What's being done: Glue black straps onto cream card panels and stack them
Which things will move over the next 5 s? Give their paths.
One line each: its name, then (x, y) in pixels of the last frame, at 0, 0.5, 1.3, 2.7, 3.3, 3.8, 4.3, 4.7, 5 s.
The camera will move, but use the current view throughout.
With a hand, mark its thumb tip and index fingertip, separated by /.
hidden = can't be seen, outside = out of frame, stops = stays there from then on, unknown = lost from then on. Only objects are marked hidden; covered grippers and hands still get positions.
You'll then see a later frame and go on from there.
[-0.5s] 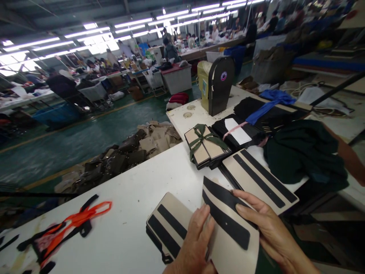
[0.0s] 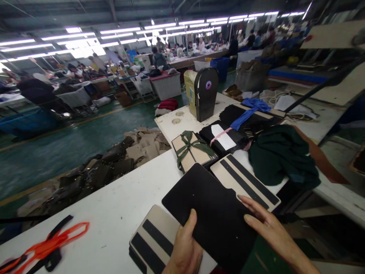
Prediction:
cream card panel with black straps and black back: (211, 215) (247, 186) (241, 186) stops
stack of cream card panels with black straps: (159, 244) (159, 244) (159, 244) (167, 260) (168, 264) (169, 268) (162, 267) (166, 244) (171, 254)
left hand: (192, 209)/(200, 206) (233, 186)/(231, 186) (237, 196)/(225, 183) outside outside outside (143, 272)/(140, 270) outside/(140, 273) outside/(150, 272)

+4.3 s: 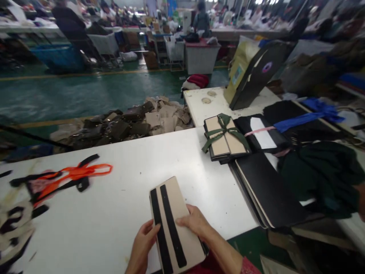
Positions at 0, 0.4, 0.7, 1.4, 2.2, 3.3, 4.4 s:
stack of cream card panels with black straps: (176, 225) (184, 210) (183, 218) (183, 218) (170, 228) (252, 226) (290, 188)
left hand: (160, 222)/(156, 219) (151, 228)/(157, 222) (159, 234)/(165, 224) (168, 234)/(164, 225) (155, 243)/(151, 233) (223, 222)/(217, 204) (268, 177)/(246, 166)
right hand: (178, 222)/(176, 212) (191, 207)/(190, 198) (189, 216)/(194, 208) (190, 218)/(195, 208) (216, 195)/(214, 202) (276, 235)/(263, 220) (306, 201)/(305, 202)

